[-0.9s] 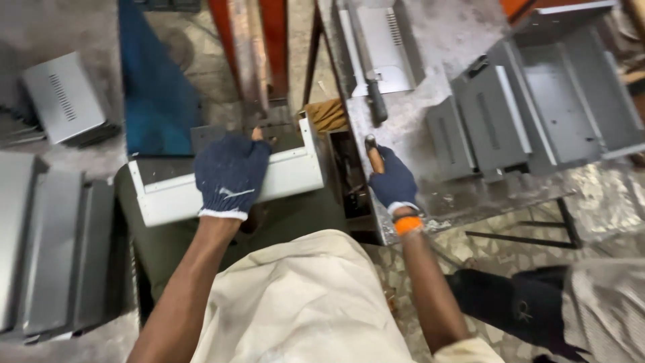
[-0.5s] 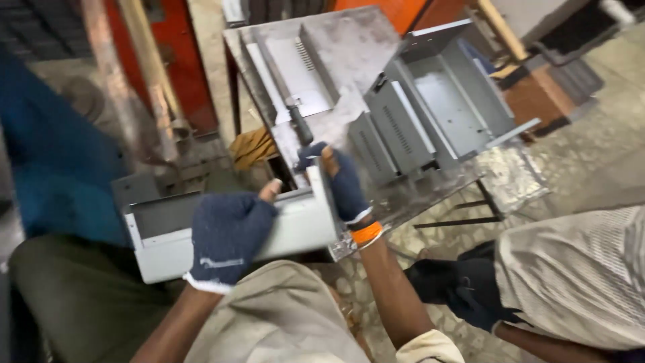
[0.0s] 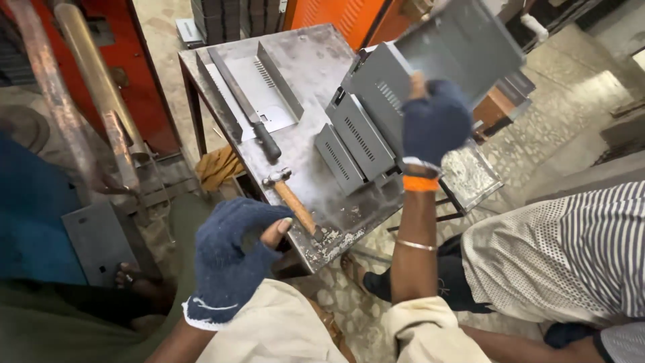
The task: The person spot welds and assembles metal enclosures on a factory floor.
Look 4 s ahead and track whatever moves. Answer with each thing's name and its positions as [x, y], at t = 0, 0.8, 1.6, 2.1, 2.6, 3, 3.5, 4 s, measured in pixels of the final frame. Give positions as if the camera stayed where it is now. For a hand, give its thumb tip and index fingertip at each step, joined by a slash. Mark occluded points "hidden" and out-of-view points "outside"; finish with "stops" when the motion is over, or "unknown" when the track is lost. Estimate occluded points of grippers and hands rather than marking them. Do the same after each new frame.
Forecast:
grey sheet-metal enclosure: [453, 61] [368, 101] hidden hidden hidden hidden hidden hidden
grey sheet-metal enclosure: outside outside outside [27, 253] [71, 262] [72, 260] [15, 228] outside
left hand: [286, 221]/[283, 216] [86, 241]/[69, 254] outside outside outside outside outside outside
right hand: [417, 73]/[429, 88] [139, 262]/[146, 256] outside [101, 277]/[107, 239] [125, 285]/[132, 249] [126, 285]/[131, 245] [74, 267]/[103, 227] [10, 148]/[75, 100]

